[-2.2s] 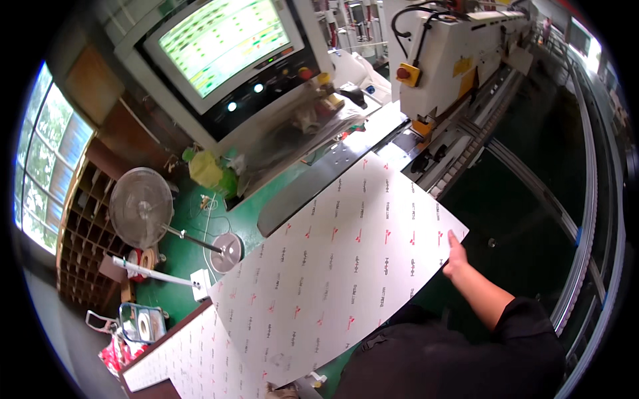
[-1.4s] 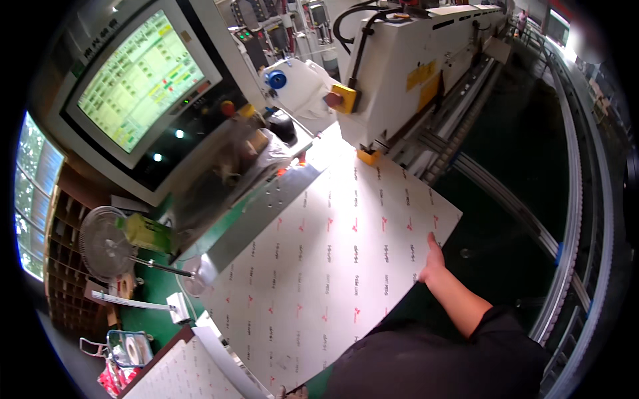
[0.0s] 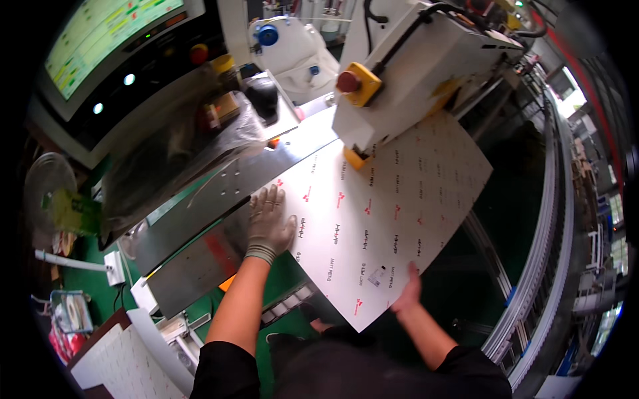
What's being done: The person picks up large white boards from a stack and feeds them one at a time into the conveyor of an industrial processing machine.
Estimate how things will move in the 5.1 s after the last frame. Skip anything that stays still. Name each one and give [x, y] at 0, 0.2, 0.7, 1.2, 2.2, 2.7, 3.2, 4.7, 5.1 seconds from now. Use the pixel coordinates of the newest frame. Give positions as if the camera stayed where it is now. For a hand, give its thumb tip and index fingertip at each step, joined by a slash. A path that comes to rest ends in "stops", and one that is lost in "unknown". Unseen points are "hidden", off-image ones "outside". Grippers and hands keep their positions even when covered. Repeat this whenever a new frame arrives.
large white printed board: [377, 207] [366, 225] [410, 266] [406, 306] stops
large white printed board: [140, 382] [140, 382] [140, 382] [140, 382] outside outside [168, 385] [229, 320] [260, 304]
left hand: [291, 217]/[278, 190] [271, 218]/[255, 195] [252, 231]/[241, 214] [204, 363]/[213, 356] outside outside outside [211, 391]/[215, 379] [234, 378]/[241, 364]
right hand: [410, 263]/[389, 257] [382, 291]/[374, 287] [400, 265]/[398, 259] [291, 323]/[262, 332] outside/[223, 396] [204, 397]/[207, 392] [254, 359]/[257, 358] [326, 322]/[308, 314] [363, 289]/[344, 281]

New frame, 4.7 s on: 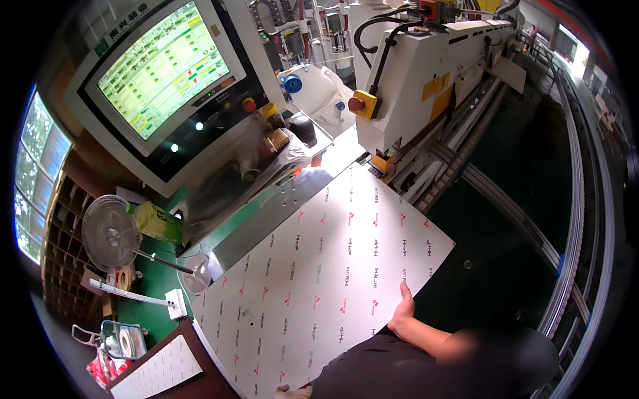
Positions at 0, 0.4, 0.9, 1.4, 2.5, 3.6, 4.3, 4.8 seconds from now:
large white printed board: [318, 279] [348, 254] [363, 244] [341, 260] [364, 252] [399, 224] stops
left hand: [290, 376]/[295, 366] [316, 358]/[324, 344] [330, 351]/[330, 342] [283, 265]/[270, 247] [263, 276]/[256, 265] [212, 397]/[210, 395] [186, 379]/[177, 375] [180, 372]/[169, 369]
right hand: [404, 281]/[387, 279] [432, 245]/[414, 244] [452, 226]/[435, 223] [401, 290]/[385, 286] [408, 292]/[405, 286] [343, 322]/[349, 324] [334, 378]/[338, 376] [291, 388]/[298, 382]

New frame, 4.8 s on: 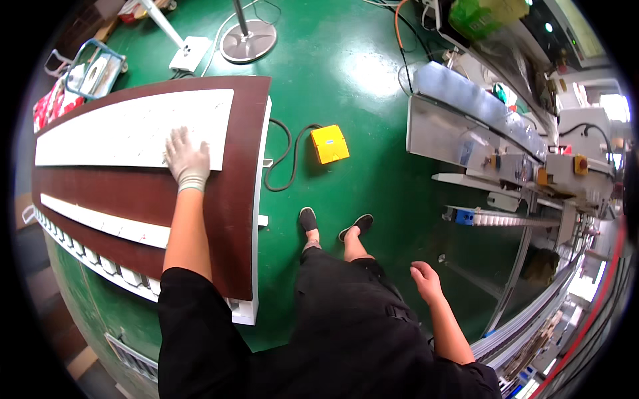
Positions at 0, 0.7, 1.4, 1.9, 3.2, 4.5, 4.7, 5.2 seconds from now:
long white printed board: [125, 130] [117, 130] [192, 146] [126, 169] [365, 146] [341, 135] [298, 129] [295, 124]
left hand: [201, 143]/[182, 127] [233, 141]/[214, 120] [259, 151]/[255, 132] [291, 234]/[293, 218] [207, 156]/[223, 143] [201, 148]/[215, 138] [177, 160]/[191, 153] [172, 174]/[192, 162]
right hand: [412, 270]/[413, 265] [398, 259]/[402, 253] [399, 292]/[399, 290] [305, 225]/[306, 214] [517, 198]/[515, 202] [511, 193]/[520, 186] [502, 205]/[514, 203] [487, 205]/[484, 203]

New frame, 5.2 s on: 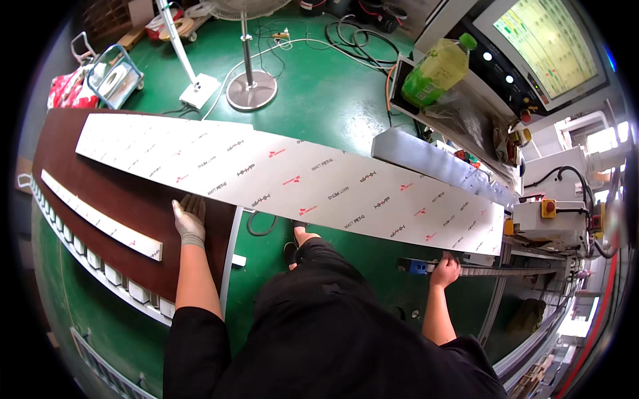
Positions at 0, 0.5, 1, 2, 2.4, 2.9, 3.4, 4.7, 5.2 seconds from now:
long white printed board: [280, 175] [285, 181] [285, 180] [323, 191] [324, 188] [332, 188] [376, 199] [428, 207] [437, 206]
left hand: [172, 201]/[189, 194] [170, 200]/[188, 194] [170, 199]/[189, 192] [192, 185]/[202, 204] [184, 188]/[194, 206] [329, 240]/[335, 219] [363, 238]/[374, 206] [362, 237]/[374, 195] [361, 236]/[373, 193]
right hand: [446, 255]/[445, 253] [446, 259]/[444, 255] [447, 258]/[445, 255] [439, 258]/[446, 254] [443, 258]/[462, 254] [437, 257]/[457, 246] [454, 230]/[466, 224] [476, 254]/[489, 249] [478, 255]/[489, 252]

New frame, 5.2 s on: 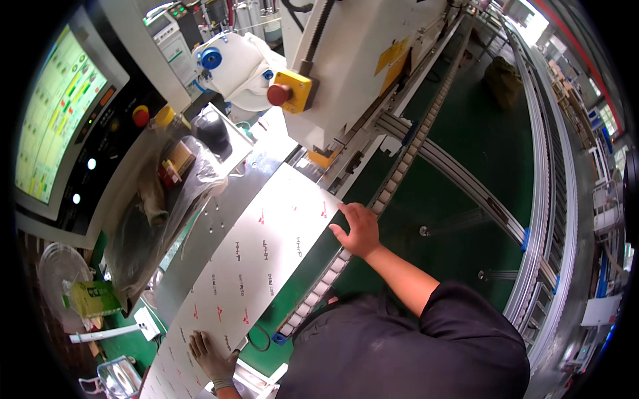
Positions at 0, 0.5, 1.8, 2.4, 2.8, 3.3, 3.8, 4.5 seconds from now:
long white printed board: [225, 289] [249, 263] [246, 266] [247, 264] [250, 263] [251, 264] [251, 260] [231, 282]
right hand: [334, 226]/[341, 205] [338, 226]/[337, 216] [335, 227]/[338, 221] [330, 226]/[338, 222] [331, 225]/[339, 222] [332, 225]/[338, 222] [331, 223]/[337, 222] [336, 229]/[342, 226]

